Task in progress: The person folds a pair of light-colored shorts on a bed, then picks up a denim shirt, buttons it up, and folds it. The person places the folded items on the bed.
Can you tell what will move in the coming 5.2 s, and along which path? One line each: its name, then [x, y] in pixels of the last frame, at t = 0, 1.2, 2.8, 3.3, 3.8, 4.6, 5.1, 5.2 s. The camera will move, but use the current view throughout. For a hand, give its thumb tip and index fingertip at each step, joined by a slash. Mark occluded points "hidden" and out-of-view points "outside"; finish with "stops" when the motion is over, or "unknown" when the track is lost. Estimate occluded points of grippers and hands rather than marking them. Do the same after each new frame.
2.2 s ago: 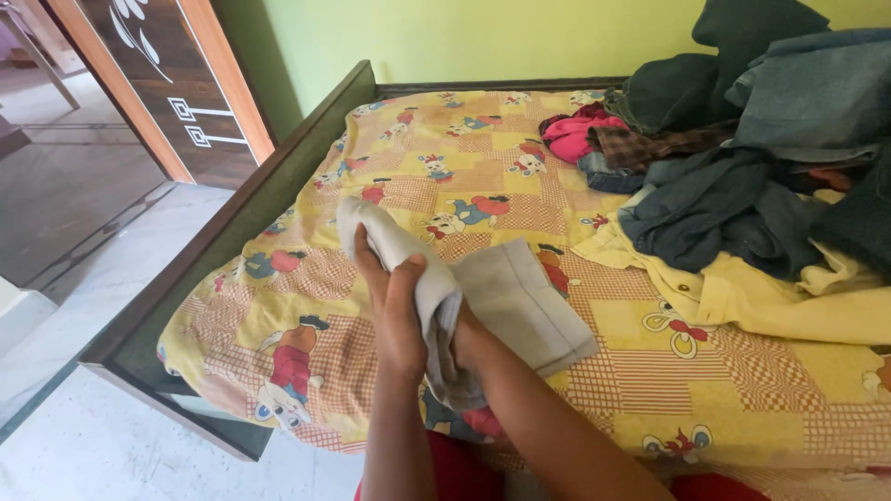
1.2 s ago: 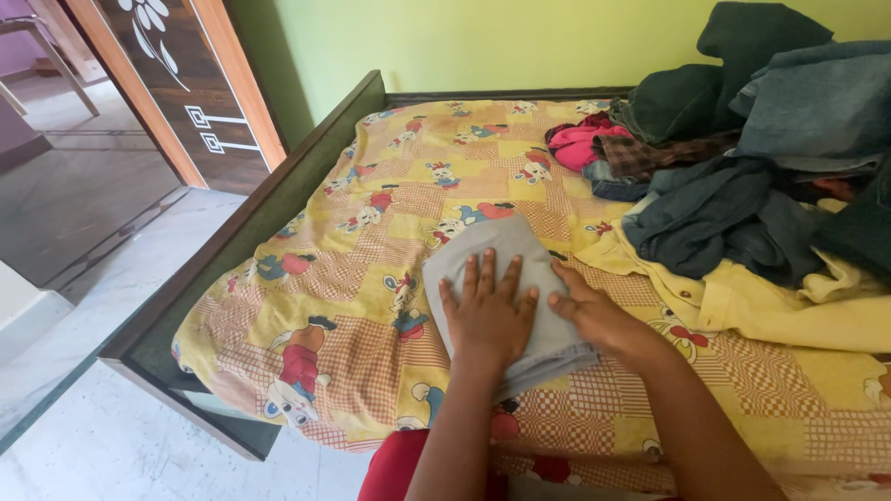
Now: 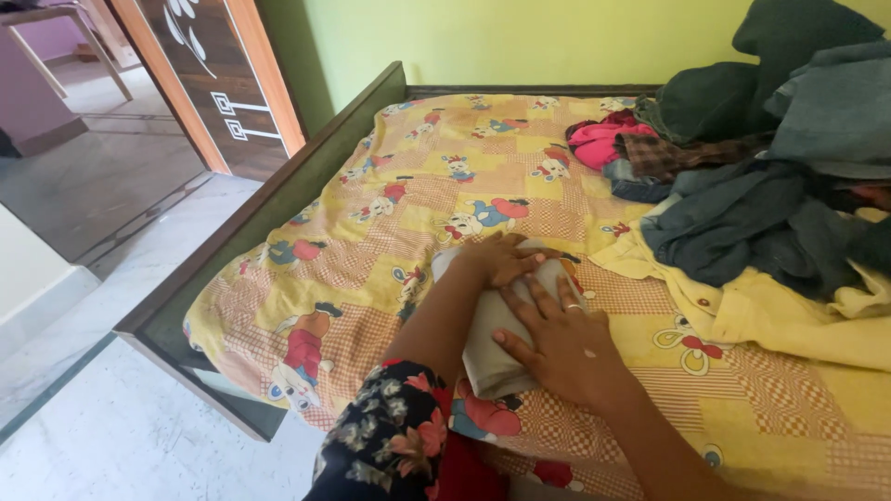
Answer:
light gray shorts: [508, 313] [501, 307] [274, 279] stops
faded blue denim shirt: [752, 227] [752, 227] [752, 227] [774, 220] [764, 218] [496, 270] [475, 261] [468, 261]
left hand: [545, 261]/[553, 249] [465, 322]/[447, 335] [563, 278]/[558, 246] [715, 243]/[726, 231] [667, 216]/[674, 204] [490, 251]/[499, 218] [406, 187]/[406, 177] [389, 183]/[371, 172]
right hand: [503, 341]/[506, 290] [553, 291]/[566, 295] unknown

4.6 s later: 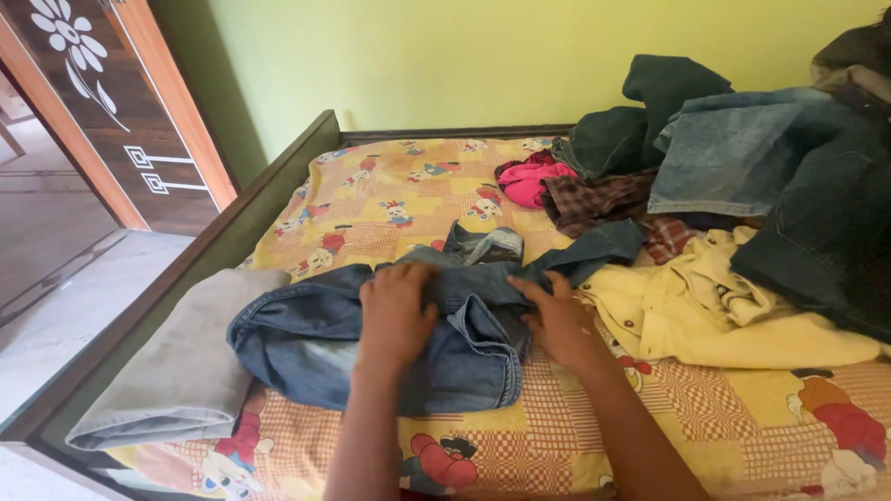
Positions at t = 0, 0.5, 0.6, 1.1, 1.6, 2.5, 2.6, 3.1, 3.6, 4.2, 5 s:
faded blue denim shirt: [425, 320] [402, 314] [395, 314] [397, 368] [473, 358] [377, 360] [377, 360] [364, 295] [344, 383] [304, 353] [308, 312]
left hand: [418, 300]/[424, 266] [326, 245]/[327, 234] [307, 242]/[288, 232] [392, 306]/[371, 290] [341, 288]/[347, 286] [368, 322]/[346, 312] [375, 287]/[347, 246] [261, 227]/[258, 230] [244, 300]/[224, 283] [222, 256]/[208, 241] outside
right hand: [529, 322]/[520, 272] [539, 293]/[538, 291] [519, 317]/[513, 310] [621, 427]/[592, 439] [727, 355]/[702, 330] [517, 355]/[507, 305] [504, 321]/[521, 254] [530, 225]/[541, 173] [450, 295]/[464, 309] [486, 325]/[481, 310] [476, 312]/[461, 317]

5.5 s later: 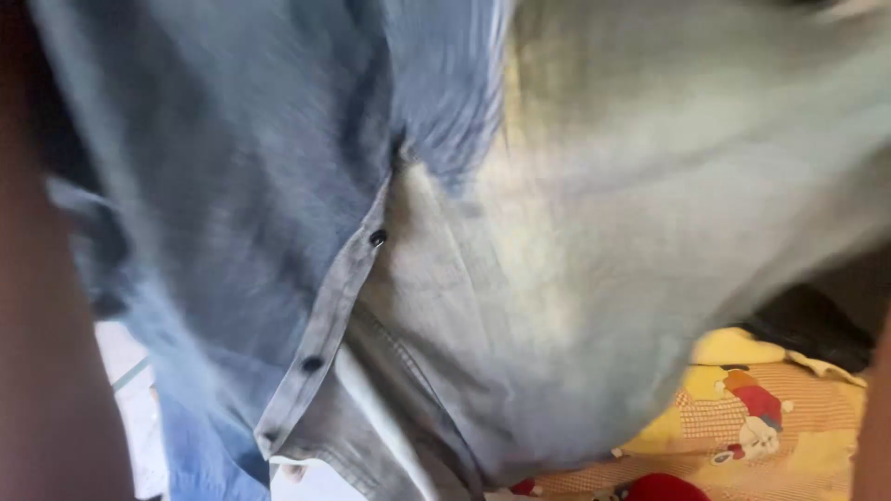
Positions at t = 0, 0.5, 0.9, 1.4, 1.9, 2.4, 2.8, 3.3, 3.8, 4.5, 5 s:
faded blue denim shirt: [418, 237] [515, 300] [534, 346] [516, 357] [527, 340] [510, 315] [503, 335] [511, 335] [522, 339] [520, 329] [512, 337]
right hand: [890, 74]/[848, 61] [712, 202]/[737, 145] [683, 244]/[682, 229] [690, 340]/[715, 344] [683, 153]/[686, 141] [590, 289]/[596, 278] [592, 341]/[607, 330] [571, 394]/[592, 400] [566, 339]/[576, 344] [558, 326]/[566, 322] [550, 328]/[546, 319]

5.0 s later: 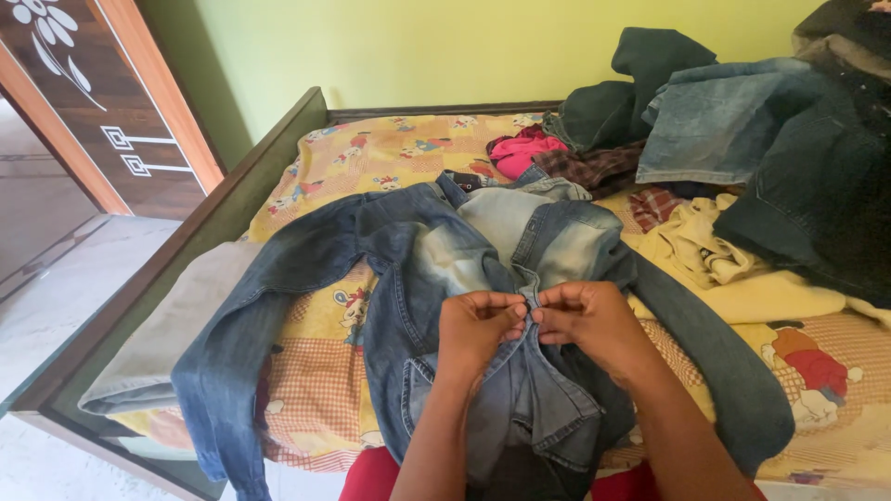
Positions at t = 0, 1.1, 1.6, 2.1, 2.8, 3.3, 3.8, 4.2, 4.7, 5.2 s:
left hand: [521, 308]/[523, 302] [513, 301]/[505, 288] [504, 295]/[469, 276] [506, 313]/[475, 284] [430, 366]/[445, 310] [370, 413]/[420, 364] [513, 330]/[479, 328] [485, 339]/[480, 314] [493, 342]/[496, 329] [505, 323]/[511, 313]
right hand: [539, 314]/[534, 306] [527, 318]/[522, 304] [532, 301]/[525, 295] [528, 317]/[517, 316] [572, 400]/[573, 348] [740, 403]/[684, 371] [534, 315]/[520, 303] [537, 340]/[526, 338] [522, 325]/[529, 327] [530, 325]/[533, 305]

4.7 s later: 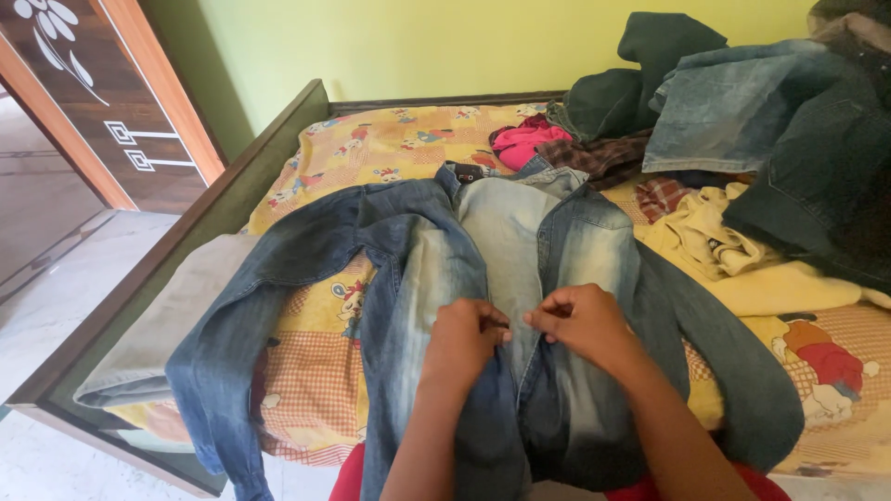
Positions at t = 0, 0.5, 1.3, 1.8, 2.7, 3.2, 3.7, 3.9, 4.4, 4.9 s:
left hand: [501, 336]/[504, 323] [513, 317]/[519, 306] [524, 311]/[523, 303] [526, 315]/[526, 307] [529, 320]/[524, 311] [524, 324]/[515, 312] [522, 316]/[514, 312] [521, 311]/[513, 304] [523, 306]/[516, 304] [525, 305]/[524, 301]
right hand: [531, 318]/[538, 321] [539, 318]/[541, 298] [553, 304]/[565, 287] [546, 310]/[562, 294] [532, 311]/[549, 299] [537, 315]/[522, 296] [533, 312]/[526, 296] [537, 312]/[526, 296] [542, 302]/[535, 291] [540, 305]/[535, 299]

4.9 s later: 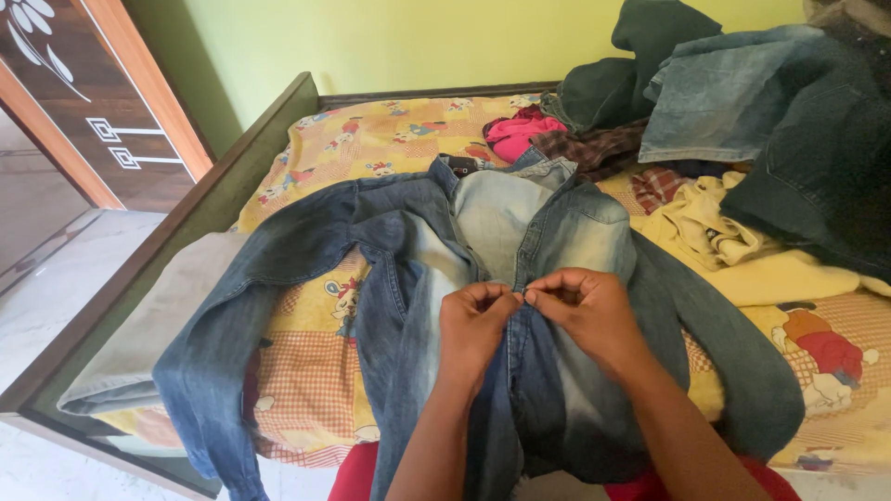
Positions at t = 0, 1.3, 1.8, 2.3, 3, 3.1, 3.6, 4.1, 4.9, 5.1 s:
left hand: [518, 296]/[517, 293] [392, 306]/[383, 309] [272, 325]/[259, 318] [485, 301]/[481, 298] [498, 296]/[493, 295] [505, 293]/[503, 290] [510, 289]/[507, 285] [509, 287]/[509, 283] [510, 288]/[507, 286] [506, 289]/[500, 285]
right hand: [532, 297]/[528, 291] [621, 341]/[649, 350] [737, 364]/[753, 365] [506, 302]/[533, 304] [538, 299]/[551, 304] [542, 293]/[550, 297] [530, 297]/[530, 287] [529, 302]/[525, 290] [516, 302]/[522, 296] [513, 298]/[518, 295]

